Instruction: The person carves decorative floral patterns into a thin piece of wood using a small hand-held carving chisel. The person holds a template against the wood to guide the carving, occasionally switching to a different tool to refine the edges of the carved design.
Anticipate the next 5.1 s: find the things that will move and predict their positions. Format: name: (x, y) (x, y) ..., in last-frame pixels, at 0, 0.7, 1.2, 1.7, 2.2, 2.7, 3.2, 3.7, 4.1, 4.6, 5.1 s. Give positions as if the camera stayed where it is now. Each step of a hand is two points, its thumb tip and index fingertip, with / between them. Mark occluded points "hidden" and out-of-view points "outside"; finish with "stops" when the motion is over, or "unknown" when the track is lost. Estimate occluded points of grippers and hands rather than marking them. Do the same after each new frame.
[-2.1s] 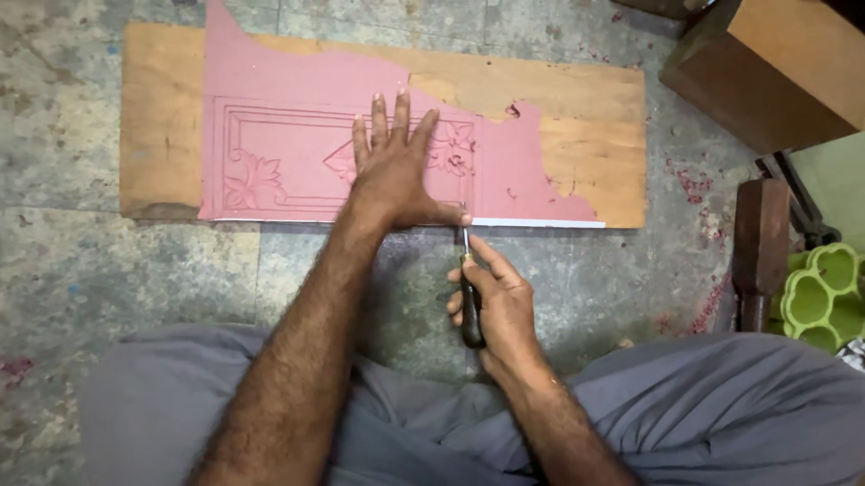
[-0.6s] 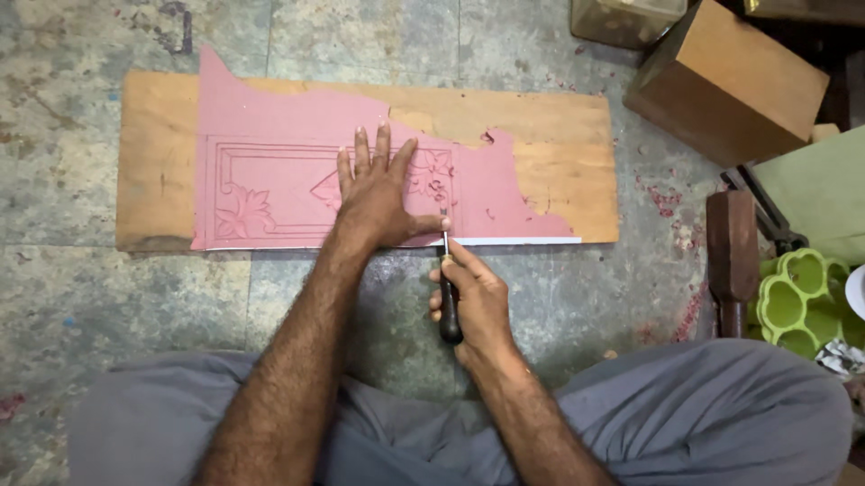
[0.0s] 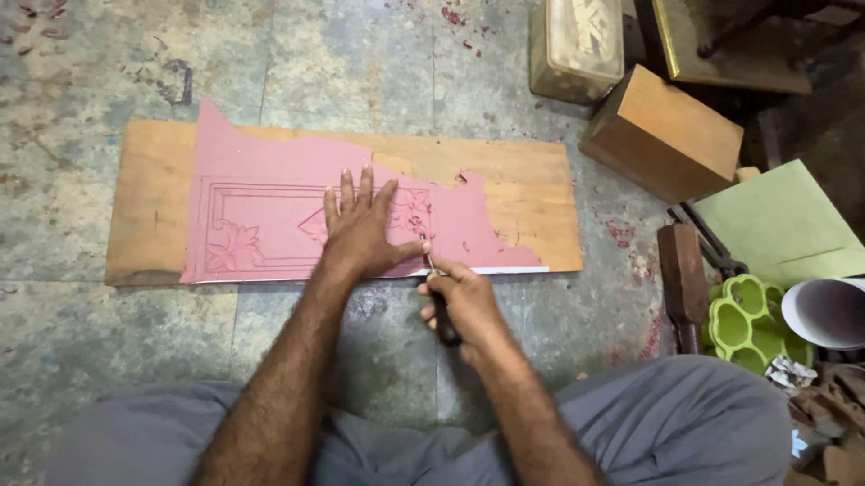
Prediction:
black-handled carving chisel: (437, 290) (449, 303) (431, 318) (428, 313) (443, 296) (458, 243) (426, 202) (417, 204) (418, 206) (423, 199) (419, 191)
left hand: (426, 253)/(389, 179) (412, 228)/(387, 181) (427, 285)/(393, 196) (425, 281)/(390, 196) (414, 244)/(381, 193) (403, 215)/(417, 197) (423, 231)/(427, 193) (422, 224)/(420, 194) (420, 222)/(422, 193) (419, 225)/(419, 188) (410, 225)/(415, 177)
right hand: (431, 279)/(426, 257) (449, 297)/(449, 274) (434, 311)/(429, 288) (429, 306)/(426, 285) (441, 287)/(435, 271) (477, 263)/(460, 242) (416, 170)/(428, 164) (413, 159)/(419, 167) (410, 160)/(417, 168) (413, 159)/(422, 154) (408, 160)/(423, 138)

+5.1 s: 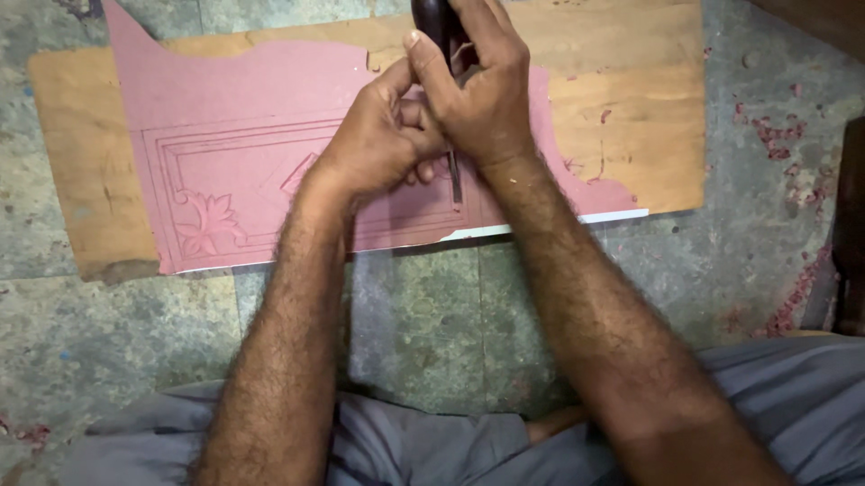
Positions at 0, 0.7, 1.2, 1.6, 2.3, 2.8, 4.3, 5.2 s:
black-handled carving chisel: (443, 92) (468, 101) (529, 124) (458, 70) (461, 89) (499, 92) (732, 178) (628, 217)
left hand: (437, 146)/(442, 62) (461, 150)/(478, 68) (498, 166)/(533, 102) (468, 110)/(468, 64) (470, 127)/(471, 89) (497, 135)/(521, 62) (472, 219)/(481, 200) (162, 225)/(136, 195)
right hand: (418, 36)/outside (453, 48)/(482, 1) (531, 70)/(588, 19) (453, 19)/outside (447, 30)/outside (492, 38)/outside (783, 211)/(776, 207) (634, 248)/(617, 238)

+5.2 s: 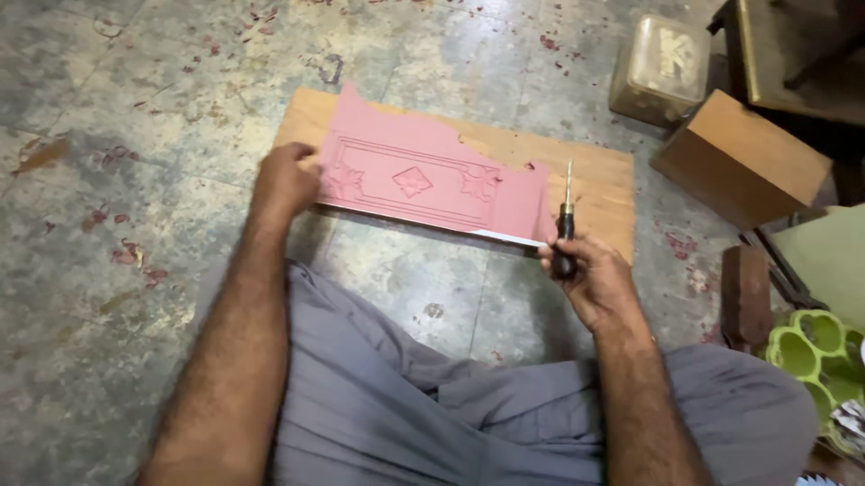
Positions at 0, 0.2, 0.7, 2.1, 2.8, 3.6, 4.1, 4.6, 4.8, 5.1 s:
black-handled carving chisel: (566, 220) (549, 241) (563, 243) (619, 222) (658, 167) (806, 134) (826, 165) (780, 168) (827, 168) (730, 141)
wooden board with pink carved panel: (453, 182) (459, 180) (459, 179) (494, 206) (461, 181) stops
brown wooden box: (742, 162) (742, 162) (742, 162) (742, 162) (742, 162) (738, 153) (745, 170) (748, 149) (751, 151) (780, 170)
left hand: (319, 168)/(312, 153) (288, 183)/(267, 176) (308, 190)/(287, 187) (381, 227)/(362, 218) (543, 264)/(542, 231) (547, 239)/(549, 209) stops
right hand: (569, 239)/(561, 234) (535, 253)/(537, 254) (550, 251)/(568, 245) (603, 236)/(610, 236) (646, 186)/(652, 187) (790, 139)/(806, 132) (812, 166)/(821, 168) (766, 174)/(783, 158) (822, 173)/(835, 162) (714, 133)/(741, 133)

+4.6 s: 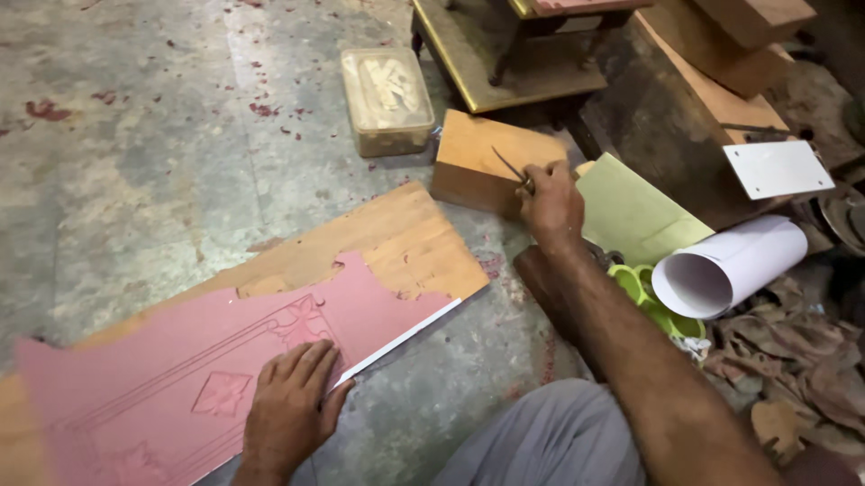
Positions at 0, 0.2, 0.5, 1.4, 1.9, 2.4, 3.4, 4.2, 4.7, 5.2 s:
black-handled carving chisel: (528, 184) (564, 165) (475, 177) (531, 203) (484, 302) (495, 297) (481, 291) (455, 318) (394, 409) (404, 341)
wooden board with pink carved panel: (203, 378) (203, 378) (203, 378) (203, 378) (203, 378) (203, 378) (203, 378) (203, 378) (253, 390) (292, 364)
brown wooden box: (497, 162) (502, 157) (533, 165) stops
left hand: (348, 386)/(333, 350) (348, 387)/(333, 351) (350, 387)/(335, 351) (360, 405)/(341, 381) (370, 423)/(352, 388) (366, 432)/(371, 419) (345, 425)/(348, 397) outside outside outside
right hand: (521, 193)/(526, 174) (562, 170)/(566, 157) (457, 175)/(480, 166) (497, 207)/(521, 207) (446, 305)/(461, 313) (461, 303)/(476, 318) (453, 303)/(465, 311) (431, 333)/(441, 326) (381, 415)/(387, 413) (387, 347)/(393, 338)

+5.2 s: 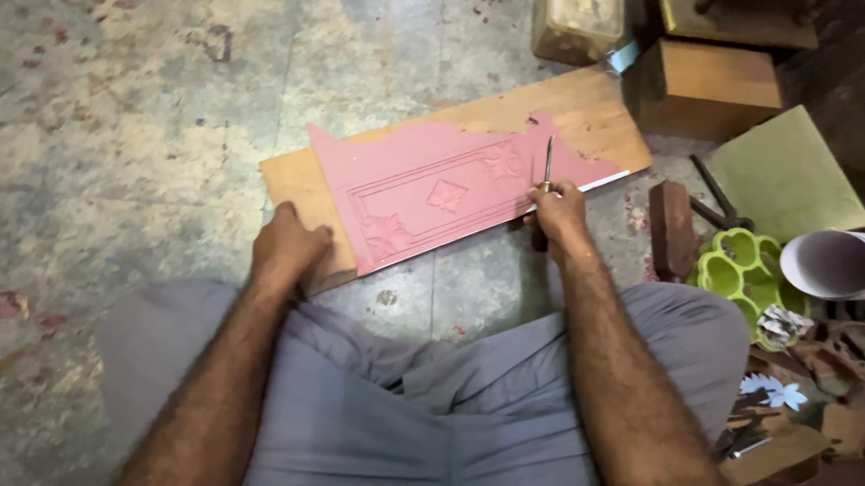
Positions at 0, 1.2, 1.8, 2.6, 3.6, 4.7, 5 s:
black-handled carving chisel: (545, 193) (375, 275) (375, 276) (379, 263) (386, 260) stops
left hand: (326, 234)/(291, 219) (365, 244)/(367, 257) (368, 242)/(368, 251) (368, 235)/(360, 250) (370, 232)/(338, 242) (340, 200)/(328, 223) (375, 234)/(337, 226)
right hand: (531, 192)/(535, 189) (361, 284)/(376, 252) (360, 279)/(373, 250) (366, 268)/(374, 235) (375, 266)/(377, 232) stops

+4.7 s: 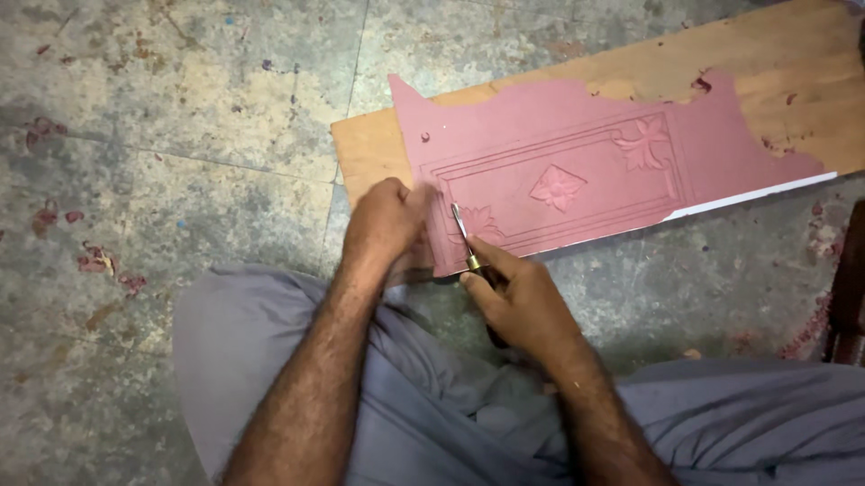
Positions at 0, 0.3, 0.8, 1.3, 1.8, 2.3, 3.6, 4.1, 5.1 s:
black-handled carving chisel: (477, 271) (473, 271) (467, 268) (473, 272) (467, 258) (467, 260) (468, 245) (470, 262) (471, 263)
left hand: (421, 174)/(404, 198) (460, 229)/(414, 209) (462, 230)/(410, 209) (465, 232)/(415, 213) (458, 215)/(408, 214) (462, 216)/(410, 213) (449, 201)/(411, 211) (462, 211)/(436, 215) (466, 221)/(432, 213)
right hand: (465, 280)/(471, 238) (462, 277)/(466, 235) (453, 273)/(458, 236) (461, 277)/(462, 240) (459, 262)/(461, 226) (457, 266)/(460, 227) (456, 253)/(459, 218) (460, 264)/(465, 226) (458, 263)/(460, 227)

